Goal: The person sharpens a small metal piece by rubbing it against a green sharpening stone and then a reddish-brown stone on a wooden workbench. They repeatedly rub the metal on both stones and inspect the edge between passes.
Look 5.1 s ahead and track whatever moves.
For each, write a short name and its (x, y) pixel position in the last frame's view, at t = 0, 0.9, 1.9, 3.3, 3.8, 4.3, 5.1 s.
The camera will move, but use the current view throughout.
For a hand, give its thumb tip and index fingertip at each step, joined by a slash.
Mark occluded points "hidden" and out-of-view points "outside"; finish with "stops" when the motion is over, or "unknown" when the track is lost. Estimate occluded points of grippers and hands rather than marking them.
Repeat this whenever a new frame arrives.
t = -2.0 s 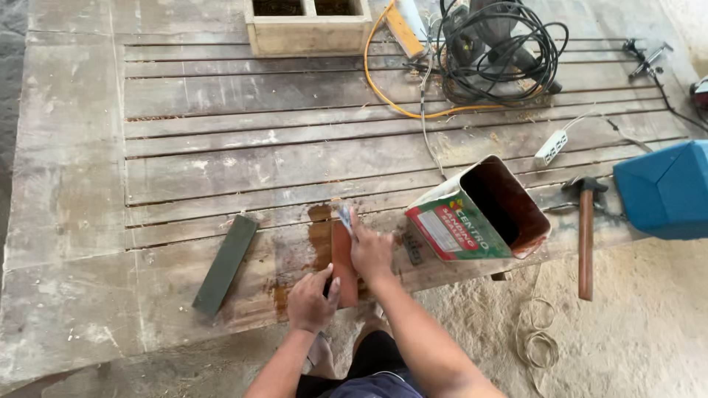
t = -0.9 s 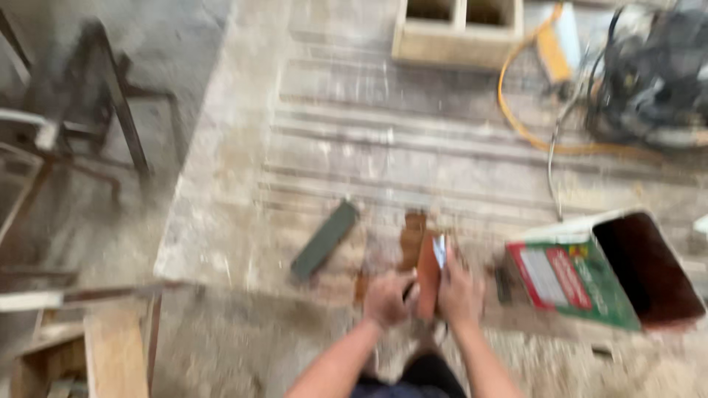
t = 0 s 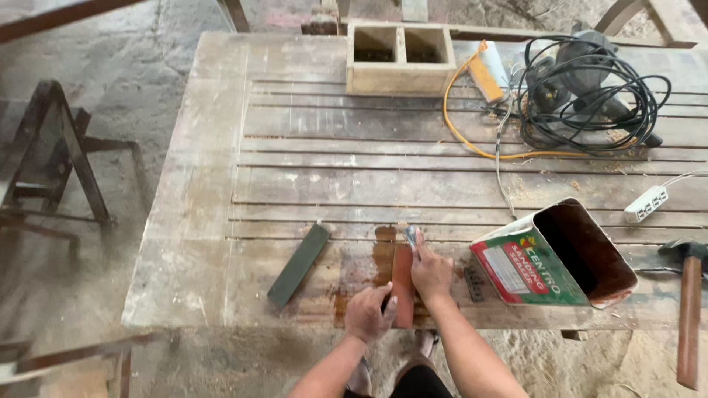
small metal planer blade: (412, 237) (410, 270) (412, 275) (412, 246) (414, 290) (409, 335) (450, 342)
left hand: (396, 296)/(392, 283) (398, 303)/(394, 290) (398, 304)/(392, 292) (399, 303)/(395, 291) (397, 298)/(392, 285) (399, 320)/(406, 316) (441, 319)/(441, 322)
right hand: (415, 265)/(416, 241) (415, 272)/(416, 250) (415, 283)/(417, 259) (418, 266)/(417, 243) (422, 306)/(418, 281) (417, 328)/(409, 341) (453, 324)/(442, 345)

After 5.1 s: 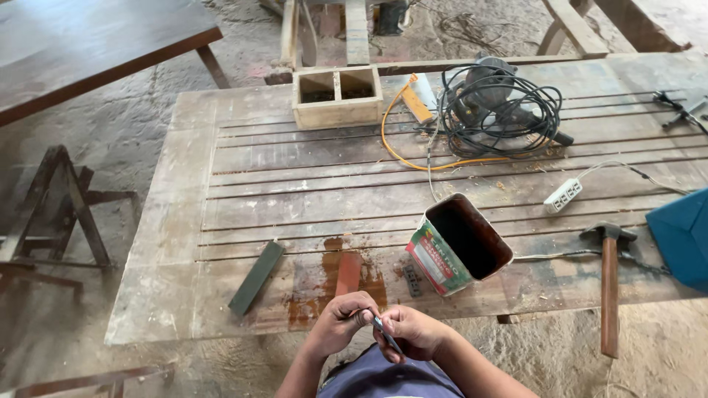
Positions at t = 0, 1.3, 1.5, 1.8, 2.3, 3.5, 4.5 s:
small metal planer blade: (386, 335) (374, 348) (373, 350) (372, 346) (371, 309) (362, 325) (366, 328)
left hand: (373, 314)/(376, 317) (358, 327)/(364, 327) (357, 329)/(363, 329) (359, 323)/(363, 327) (363, 306)/(373, 281) (354, 320)/(368, 297) (358, 321)/(372, 300)
right hand: (388, 319)/(385, 340) (382, 344)/(377, 359) (381, 344)/(375, 361) (384, 345)/(372, 357) (379, 314)/(375, 325) (369, 324)/(366, 338) (371, 326)/(364, 337)

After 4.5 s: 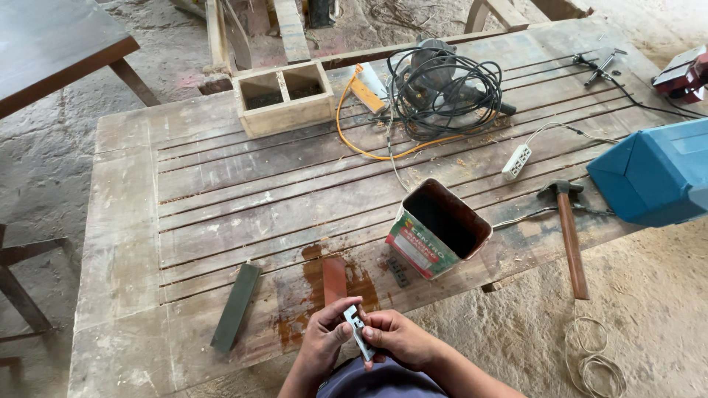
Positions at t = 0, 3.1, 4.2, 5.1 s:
small metal planer blade: (358, 331) (339, 312) (340, 325) (362, 295)
left hand: (349, 325)/(359, 301) (342, 293)/(350, 288) (336, 297)/(344, 292) (344, 299)/(350, 288)
right hand: (364, 328)/(359, 340) (333, 299)/(326, 321) (337, 318)/(336, 333) (384, 294)/(378, 286)

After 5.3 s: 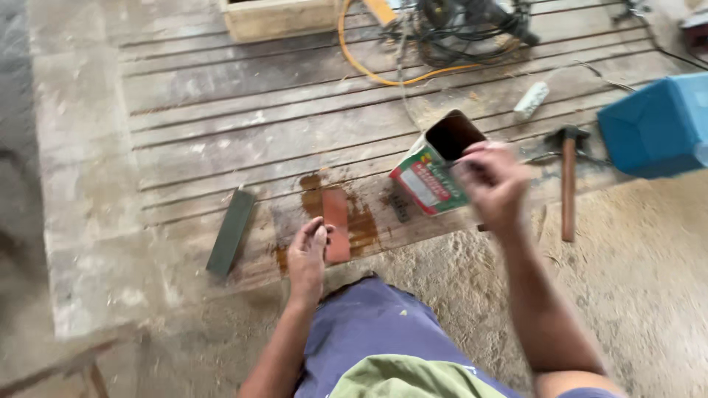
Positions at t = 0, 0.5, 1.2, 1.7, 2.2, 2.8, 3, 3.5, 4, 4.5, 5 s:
small metal planer blade: (456, 166) (418, 169) (377, 172) (349, 192) (342, 209) (349, 222) (345, 205) (344, 203) (344, 211) (337, 190) (345, 212)
left hand: (324, 231)/(325, 219) (324, 237)/(308, 227) (332, 234)/(323, 223) (331, 238)/(326, 227) (332, 241)/(324, 228) (335, 242)/(332, 230) (337, 240)/(335, 229) (335, 239)/(333, 228) (333, 241)/(332, 228) (330, 233)/(328, 221) (334, 238)/(335, 225)
right hand: (448, 172)/(451, 165) (452, 151)/(456, 154) (392, 166)/(389, 149) (343, 193)/(340, 178) (341, 207)/(339, 189) (350, 219)/(334, 204) (352, 215)/(339, 201) (354, 212)/(340, 195) (347, 213)/(337, 197) (345, 201)/(335, 188) (345, 209)/(337, 199)

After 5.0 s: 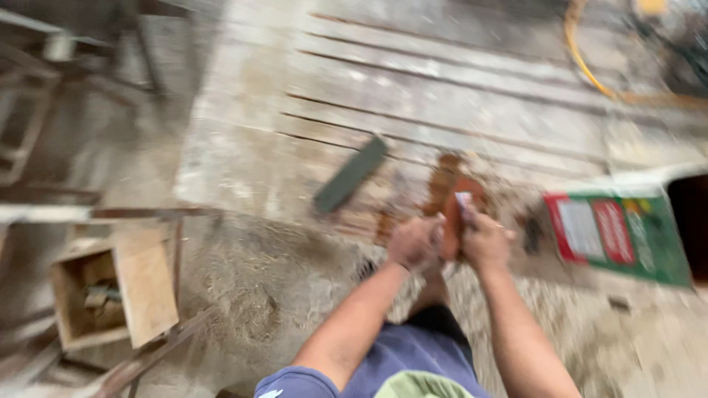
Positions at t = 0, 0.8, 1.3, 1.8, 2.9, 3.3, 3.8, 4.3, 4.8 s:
small metal planer blade: (465, 208) (466, 199) (465, 216) (473, 192) (466, 204) (465, 217) (467, 193) (465, 200) (467, 214)
right hand: (467, 205)/(463, 190) (473, 208)/(466, 189) (471, 216)/(466, 206) (479, 214)/(471, 192) (473, 213)/(464, 194) (474, 206)/(468, 192) (475, 208)/(469, 199) (471, 211)/(468, 201) (473, 229)/(470, 214)

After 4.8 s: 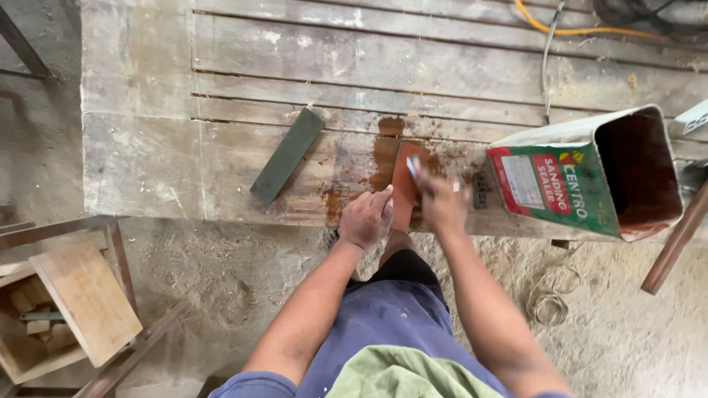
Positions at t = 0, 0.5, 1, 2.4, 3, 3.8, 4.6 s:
small metal planer blade: (414, 169) (629, 185) hidden (450, 169) (428, 160) (418, 173) (421, 139)
right hand: (421, 185)/(418, 169) (620, 184)/(616, 172) (591, 141)/(588, 131) (448, 146)/(442, 144) (426, 164)/(426, 142) (419, 169)/(420, 141) (422, 163)/(425, 137)

